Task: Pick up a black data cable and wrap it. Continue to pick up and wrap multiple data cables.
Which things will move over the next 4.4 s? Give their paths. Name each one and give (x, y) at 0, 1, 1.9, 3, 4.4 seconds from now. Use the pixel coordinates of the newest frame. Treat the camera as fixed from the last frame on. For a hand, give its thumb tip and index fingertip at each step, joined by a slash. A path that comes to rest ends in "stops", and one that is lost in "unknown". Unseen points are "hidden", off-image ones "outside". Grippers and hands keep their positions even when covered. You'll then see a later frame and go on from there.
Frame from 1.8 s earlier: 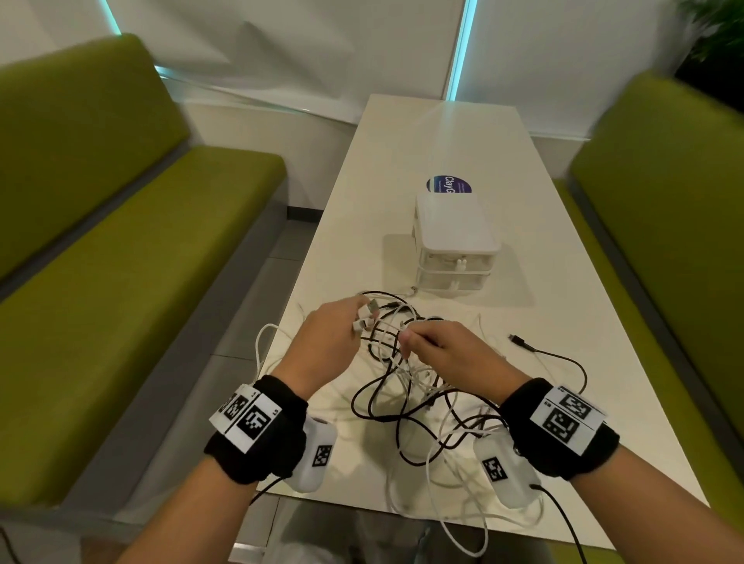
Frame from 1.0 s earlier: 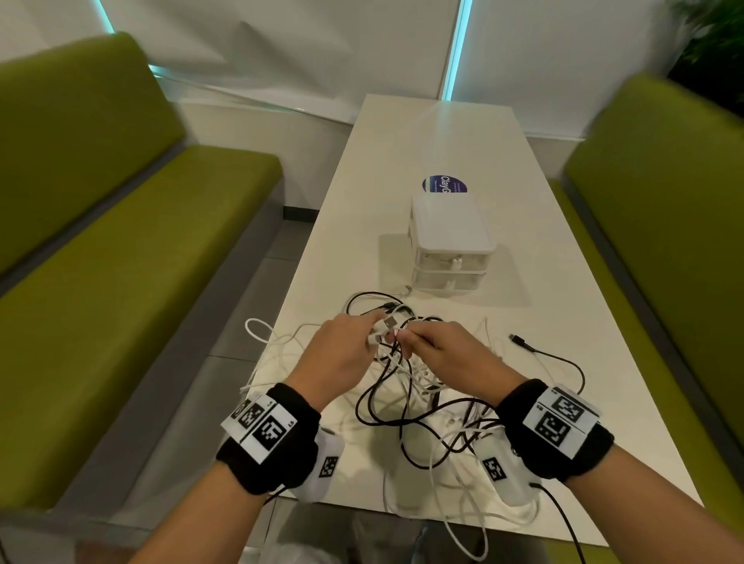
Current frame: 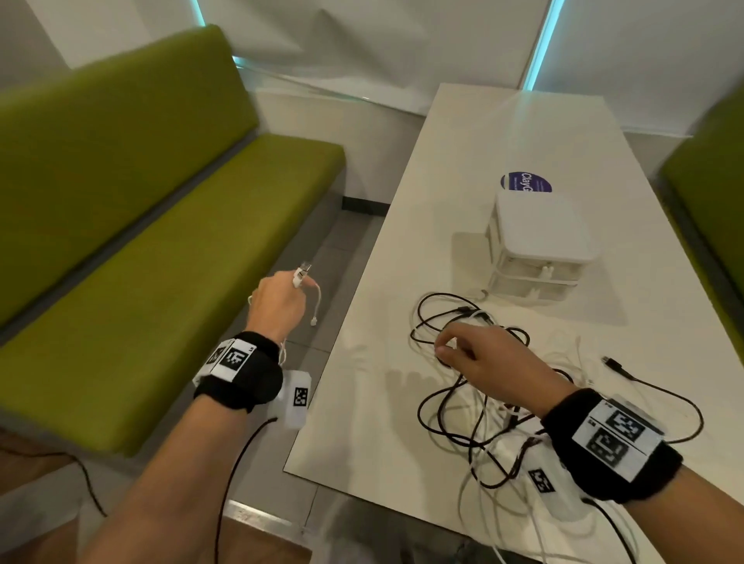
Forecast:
bundle of white USB cables: (301, 276) (439, 329) (443, 357) (440, 355) (442, 316)
black data cable: (453, 435) (453, 435) (453, 435) (453, 435) (493, 424)
left hand: (283, 291)/(313, 283) (450, 324)/(463, 331) (461, 353)/(471, 362) (451, 352)/(468, 363) (482, 293)/(520, 324)
right hand: (439, 346)/(438, 354) (552, 285)/(552, 291) (586, 545)/(569, 483) (585, 303)/(564, 294) (494, 356)/(477, 356)

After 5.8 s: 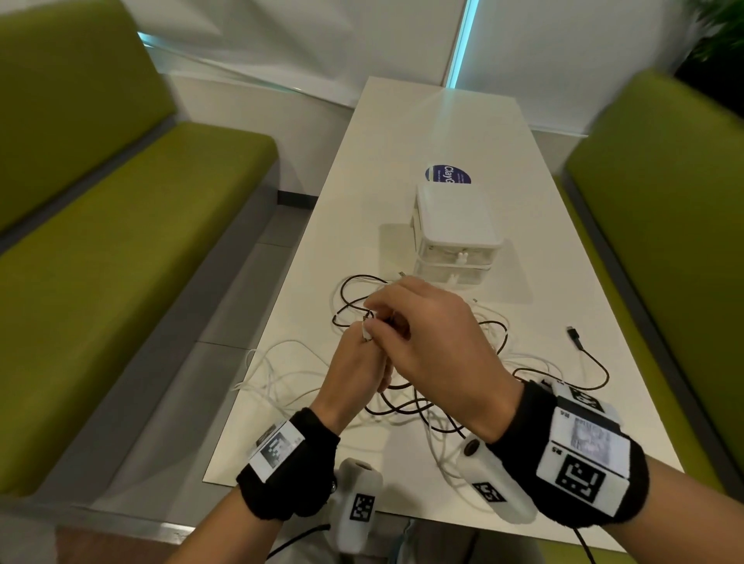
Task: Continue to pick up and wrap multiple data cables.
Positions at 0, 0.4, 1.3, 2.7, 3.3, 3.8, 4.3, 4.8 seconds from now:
bundle of white USB cables: (369, 329) (346, 310) (303, 287) (316, 271) (425, 336) (413, 324) (359, 276) (343, 275)
black data cable: (401, 407) (404, 406) (388, 312) (412, 306) (445, 374) (434, 359) (418, 345) (406, 327)
tangle of white cables: (442, 430) (442, 430) (442, 430) (442, 430) (442, 430) (442, 430) (439, 368) (421, 337)
left hand: (380, 339)/(385, 361) (374, 291)/(406, 336) (333, 269)/(326, 307) (323, 260)/(346, 254) (398, 348)/(451, 294) (403, 324)/(426, 331) (354, 277)/(368, 300) (349, 270)/(365, 295)
right hand: (371, 321)/(363, 308) (385, 375)/(387, 360) (418, 328)/(451, 356) (448, 321)/(432, 342) (469, 335)/(426, 311) (435, 320)/(436, 354) (451, 342)/(483, 366) (473, 346)/(460, 337)

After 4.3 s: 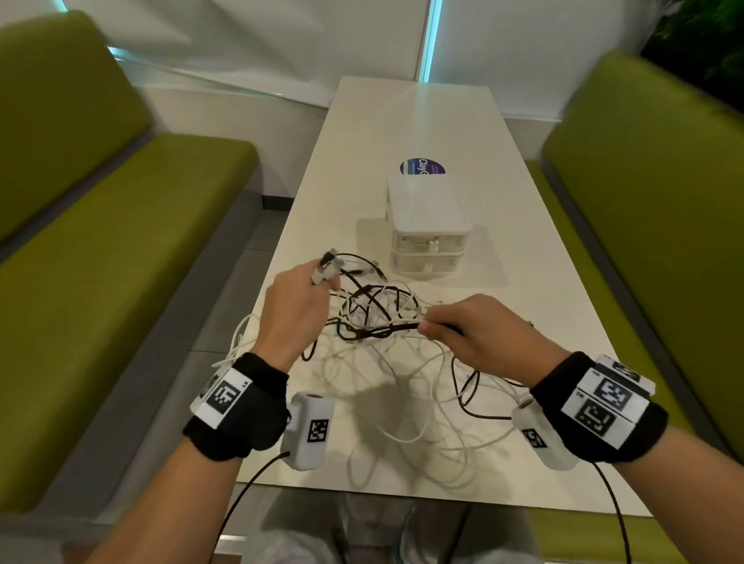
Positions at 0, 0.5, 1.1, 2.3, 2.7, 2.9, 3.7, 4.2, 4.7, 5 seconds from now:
bundle of white USB cables: (327, 269) (311, 269) (322, 283) (284, 260) (349, 305) (370, 327) (319, 291) (350, 297) (372, 297) (346, 285)
black data cable: (384, 329) (372, 313) (359, 317) (356, 273) (372, 305) (383, 316) (360, 300) (376, 297) (396, 305) (381, 289)
tangle of white cables: (401, 349) (396, 325) (388, 345) (408, 377) stops
left hand: (322, 271)/(336, 291) (316, 264)/(334, 287) (327, 274)/(338, 272) (296, 250)/(317, 275) (346, 300)/(370, 278) (357, 327)/(380, 324) (307, 295)/(331, 303) (345, 297)/(368, 270) (357, 296)/(377, 302) (347, 280)/(360, 297)
right hand: (418, 325)/(449, 345) (444, 329)/(433, 322) (384, 295)/(382, 309) (388, 288)/(416, 314) (378, 308)/(404, 337) (384, 317)/(388, 346) (378, 314)/(403, 331) (382, 303)/(409, 321) (377, 313)/(408, 327) (374, 293)/(407, 317)

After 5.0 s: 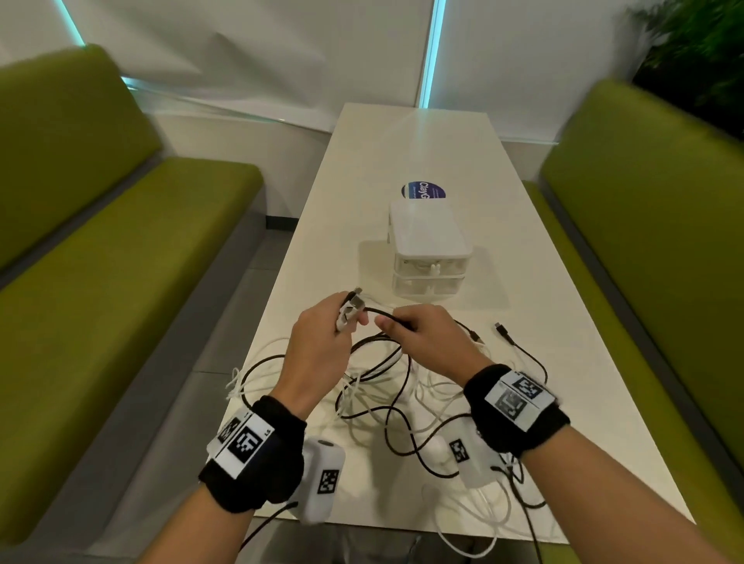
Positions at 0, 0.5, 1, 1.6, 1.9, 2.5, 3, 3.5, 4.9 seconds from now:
bundle of white USB cables: (349, 310) (331, 302) (383, 321) (347, 295) (307, 285) (262, 288) (360, 306) (290, 259) (293, 228)
black data cable: (384, 314) (374, 298) (405, 324) (379, 323) (368, 310) (343, 292) (384, 311) (349, 277) (339, 258)
black data cable: (413, 449) (413, 449) (413, 449) (413, 449) (413, 449) (413, 449) (413, 449) (413, 449) (400, 422)
left hand: (349, 306)/(363, 323) (331, 293)/(350, 292) (363, 318)/(384, 300) (360, 287)/(371, 308) (322, 274)/(342, 294) (274, 279)/(298, 289) (345, 304)/(358, 297) (288, 254)/(308, 263) (288, 223)/(307, 242)
right hand: (377, 318)/(409, 342) (381, 308)/(414, 335) (383, 324)/(383, 334) (385, 335)/(384, 352) (389, 329)/(391, 339) (388, 314)/(394, 329) (382, 318)/(390, 329) (376, 302)/(380, 315) (374, 307)/(375, 308)

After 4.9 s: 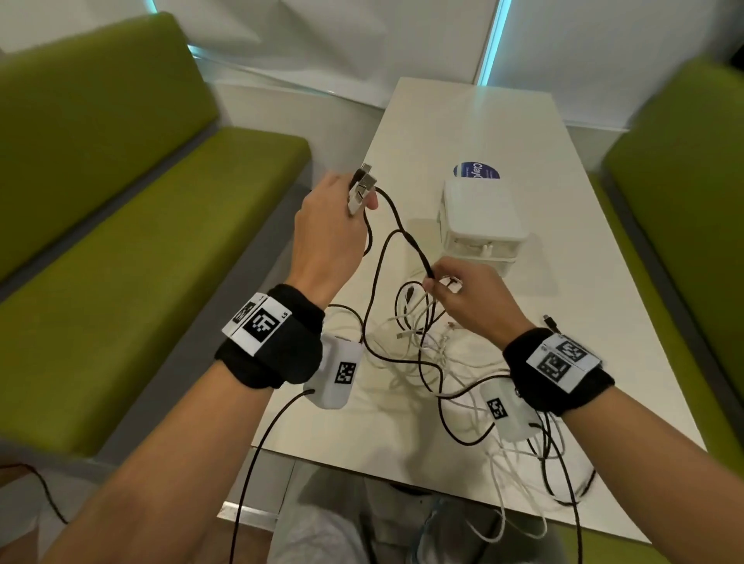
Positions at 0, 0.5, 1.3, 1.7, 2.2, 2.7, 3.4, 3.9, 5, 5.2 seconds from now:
bundle of white USB cables: (360, 192) (345, 200) (313, 182) (382, 239) (357, 203) (341, 215) (241, 194) (171, 211) (395, 284) (403, 274)
black data cable: (399, 227) (412, 198) (384, 239) (411, 272) (400, 251) (401, 200) (352, 226) (290, 268) (334, 251) (335, 251)
black data cable: (439, 393) (460, 352) (426, 376) (426, 376) (426, 376) (426, 376) (426, 376) (426, 376) (425, 357) (429, 346)
left hand: (356, 187)/(373, 206) (339, 197)/(360, 207) (319, 172)/(316, 186) (378, 234)/(379, 248) (369, 187)/(370, 218) (355, 197)/(348, 152) (251, 188)/(273, 199) (163, 225)/(173, 235) (390, 287)/(404, 288) (401, 274)/(415, 282)
right hand: (426, 279)/(426, 281) (474, 218)/(472, 221) (473, 220)/(467, 223) (424, 313)/(426, 316) (405, 294)/(419, 309) (411, 243)/(418, 276) (398, 324)/(406, 321) (399, 320)/(403, 326) (429, 308)/(429, 317) (464, 287)/(461, 271)

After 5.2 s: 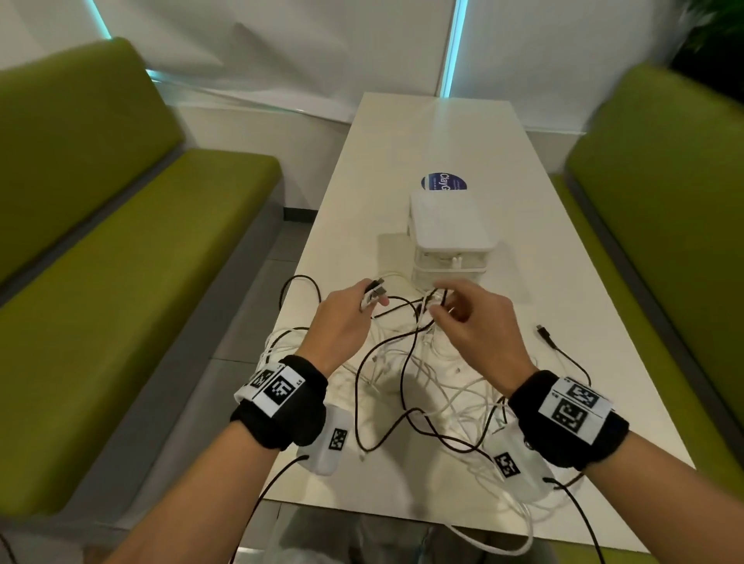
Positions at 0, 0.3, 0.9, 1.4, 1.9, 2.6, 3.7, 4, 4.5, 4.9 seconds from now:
bundle of white USB cables: (372, 295) (376, 270) (357, 263) (351, 271) (331, 266) (347, 264) (397, 317) (301, 234) (312, 259) (362, 269)
black data cable: (300, 277) (296, 279) (297, 278) (294, 279) (294, 278) (291, 278) (286, 286) (289, 357) (292, 369) (285, 302)
black data cable: (406, 366) (411, 358) (391, 325) (386, 332) (399, 332) (404, 289) (409, 351) (388, 256) (399, 245) (404, 275)
left hand: (369, 296)/(385, 303) (390, 256)/(408, 288) (380, 247)/(394, 287) (393, 262)/(366, 299) (364, 251)/(409, 285) (368, 252)/(371, 287) (398, 313)/(396, 326) (316, 221)/(325, 256) (327, 249)/(341, 275) (376, 257)/(388, 243)
right hand: (434, 305)/(430, 289) (438, 290)/(449, 259) (420, 370)/(386, 366) (429, 359)/(414, 369) (414, 344)/(422, 328) (408, 305)/(432, 327) (404, 320)/(423, 341) (430, 292)/(443, 313) (463, 229)/(453, 229) (415, 281)/(432, 298)

